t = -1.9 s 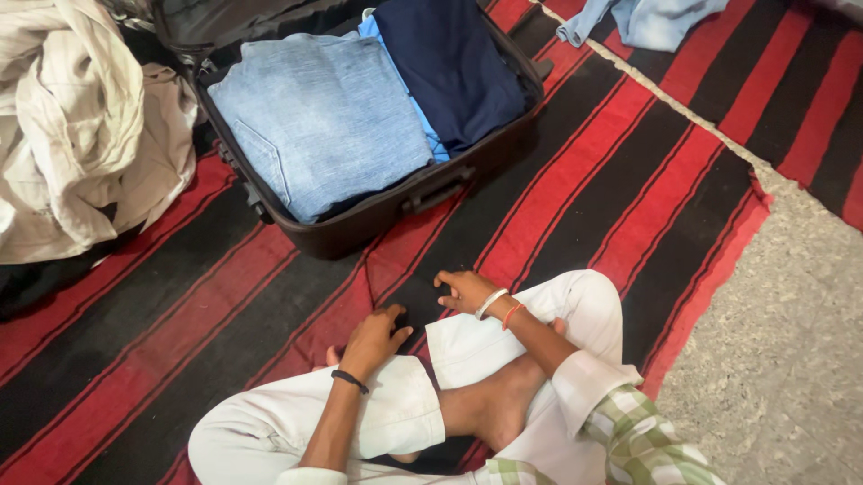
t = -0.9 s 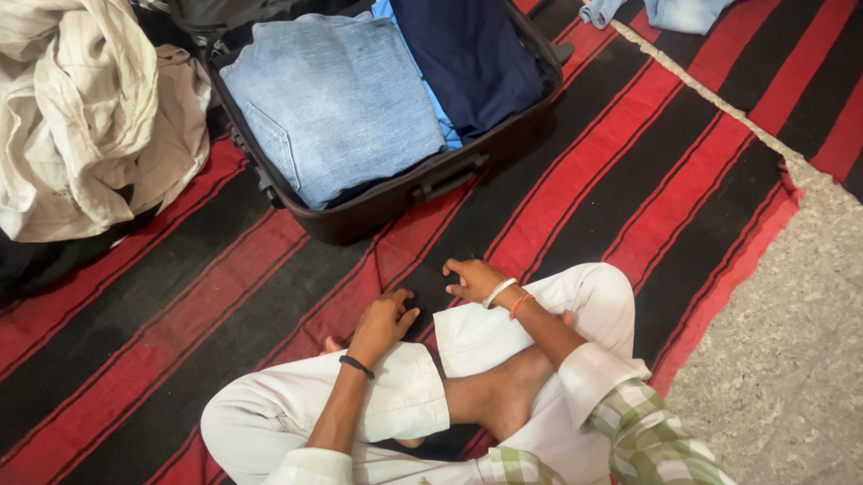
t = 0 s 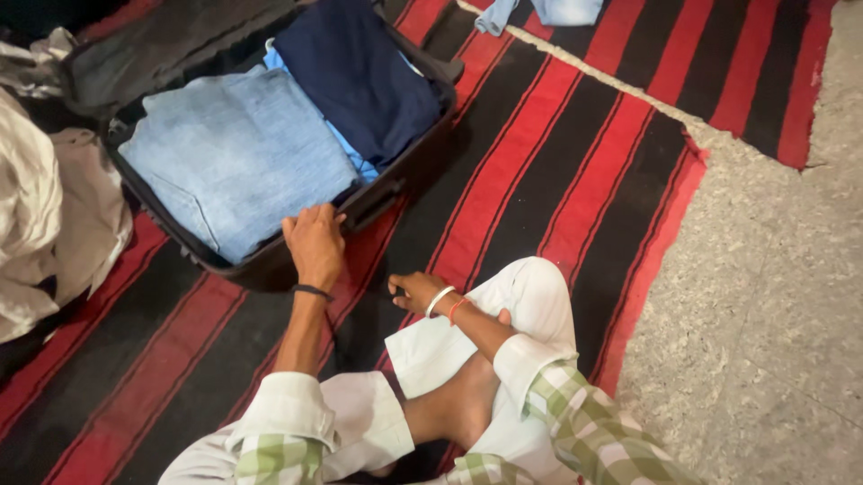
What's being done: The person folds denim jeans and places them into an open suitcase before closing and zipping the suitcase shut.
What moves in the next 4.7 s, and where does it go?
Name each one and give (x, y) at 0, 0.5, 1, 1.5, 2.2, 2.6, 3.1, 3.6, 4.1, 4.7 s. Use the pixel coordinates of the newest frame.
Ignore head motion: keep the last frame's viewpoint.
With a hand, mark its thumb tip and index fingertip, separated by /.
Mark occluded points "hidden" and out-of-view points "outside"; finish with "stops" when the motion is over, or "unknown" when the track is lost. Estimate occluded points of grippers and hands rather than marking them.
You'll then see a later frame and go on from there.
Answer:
brown suitcase: (276, 132) (276, 132) (276, 132) (276, 132) (276, 132) (276, 132) (313, 140) (293, 122) (287, 117) (283, 116)
left hand: (340, 214)/(334, 220) (335, 233)/(327, 236) (337, 243)/(325, 225) (302, 226)/(299, 224) (255, 220)/(250, 230) (178, 176)/(156, 172) (124, 102)/(120, 130) (146, 109)/(121, 120) (142, 109)/(117, 97) (140, 110)/(105, 85)
right hand: (395, 301)/(395, 290) (396, 301)/(396, 290) (396, 301)/(397, 290) (390, 288)/(395, 285) (430, 172)/(431, 179) (401, 150)/(407, 155) (395, 152)/(402, 159) stops

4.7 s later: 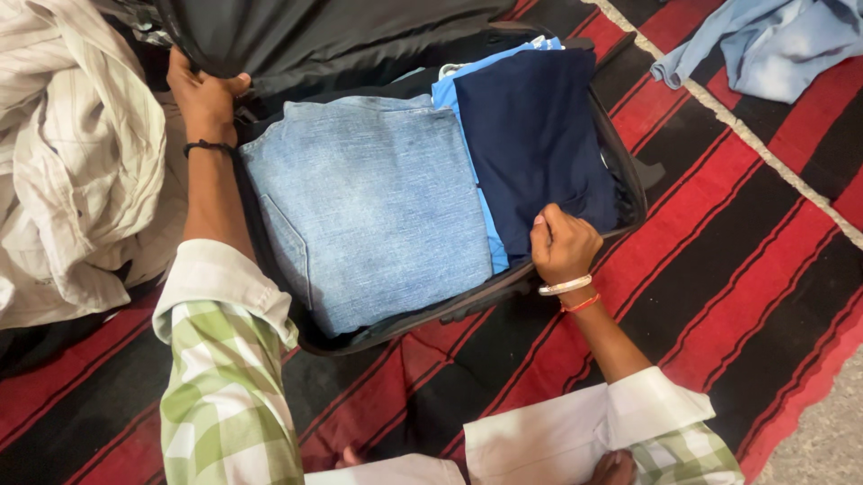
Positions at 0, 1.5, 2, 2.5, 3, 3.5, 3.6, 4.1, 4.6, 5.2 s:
brown suitcase: (425, 151) (421, 147) (430, 156) (429, 158) (431, 148) (435, 149) (440, 159) (475, 184) (482, 204) (490, 200)
left hand: (244, 78)/(212, 41) (243, 68)/(198, 45) (248, 83)/(225, 55) (240, 84)/(204, 55) (246, 87)/(192, 44) (232, 98)/(199, 71) (235, 114)/(219, 97) (264, 207)/(263, 189) (244, 201)/(251, 184) (251, 209)/(252, 175)

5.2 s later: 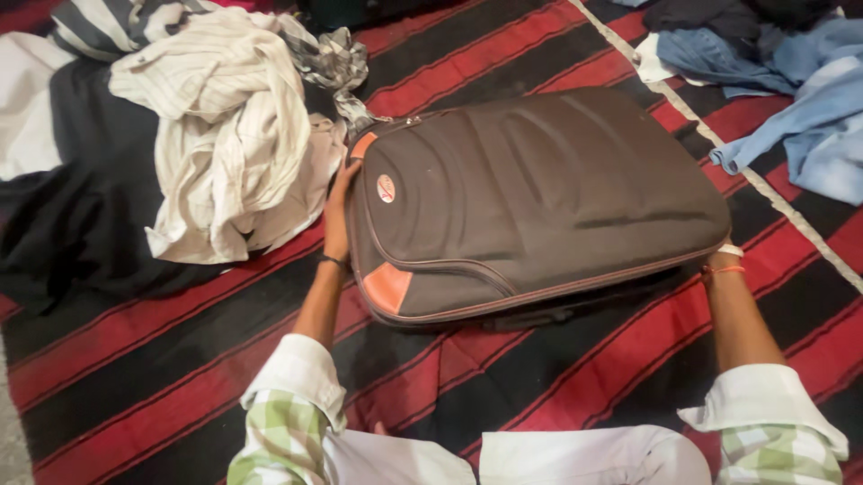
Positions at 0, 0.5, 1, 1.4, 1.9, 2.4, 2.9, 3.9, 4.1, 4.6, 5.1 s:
brown suitcase: (533, 209) (524, 201) (524, 208) (513, 191) (518, 194) (510, 201) (506, 198) (518, 199) (519, 197) (515, 192) (516, 184)
left hand: (353, 190)/(359, 166) (363, 207)/(352, 174) (357, 205)/(350, 176) (340, 191)/(340, 162) (372, 187)/(363, 167) (472, 178)/(442, 150) (375, 110)/(373, 106) (384, 109)/(390, 109) (385, 109)/(388, 103) (364, 111)/(366, 104) (327, 148)/(333, 145)
right hand: (709, 204)/(704, 184) (706, 205)/(702, 182) (700, 198)/(698, 173) (691, 190)/(689, 165) (683, 201)/(687, 170) (639, 125)/(639, 111) (613, 136)/(617, 103) (472, 146)/(479, 121) (472, 147)/(480, 119) stops

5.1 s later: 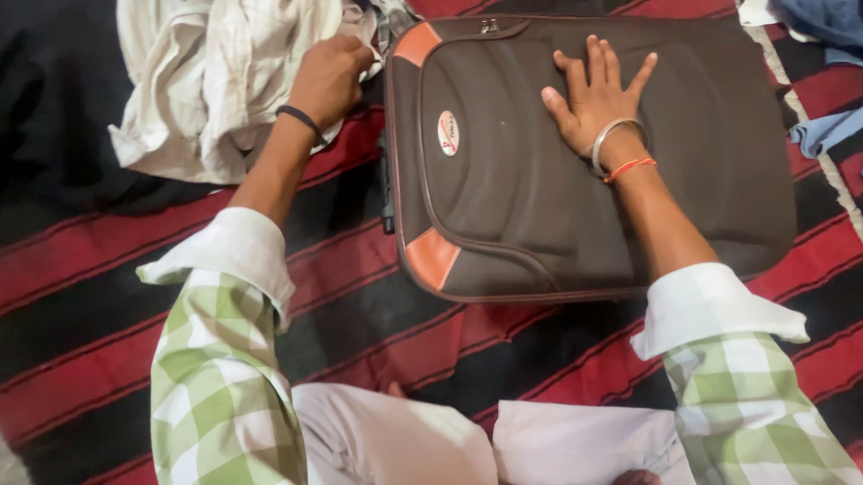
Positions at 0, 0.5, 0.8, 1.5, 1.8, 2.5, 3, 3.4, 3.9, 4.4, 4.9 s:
brown suitcase: (584, 159) (591, 155) (587, 162) (613, 189) (600, 188) (595, 197) (597, 204) (600, 202) (598, 205) (581, 206) (586, 210)
left hand: (357, 67)/(365, 64) (364, 158)/(370, 152) (373, 217)/(373, 209) (408, 294)/(405, 291) (398, 309)/(401, 297) (411, 242)/(406, 251) (407, 234)/(401, 242) (405, 235)/(400, 244) (429, 253)/(393, 231) (418, 250)/(378, 218) (418, 257)/(383, 222)
right hand: (548, 93)/(560, 56) (554, 97)/(566, 56) (553, 143)/(560, 101) (423, 285)/(412, 283) (406, 263)/(414, 276) (413, 283)/(420, 293) (444, 306)/(451, 317) (451, 309)/(462, 325) (454, 319)/(464, 335) (490, 318)/(498, 333) (538, 321)/(542, 334)

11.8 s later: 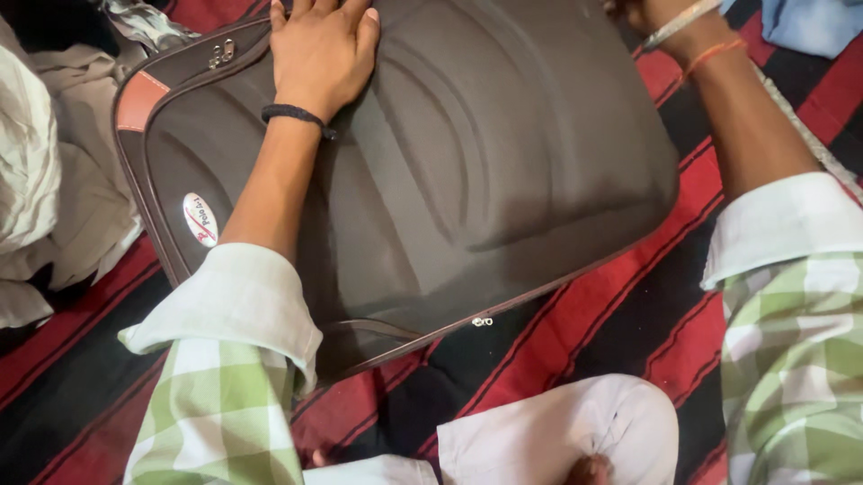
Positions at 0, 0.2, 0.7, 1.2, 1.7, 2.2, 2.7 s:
brown suitcase: (394, 168) (391, 166) (388, 153) (398, 165) (405, 169) (410, 175) (402, 190)
left hand: (369, 15)/outside (368, 16)/outside (379, 24)/outside (385, 114)/(375, 51) (397, 184)/(392, 121) (397, 255)/(398, 203) (392, 285)/(390, 233)
right hand: (620, 3)/(618, 6) (628, 22)/(610, 20) (635, 80)/(631, 73) (649, 122)/(640, 113) (678, 163)/(666, 152) (666, 186)/(659, 172) (657, 225)/(649, 216)

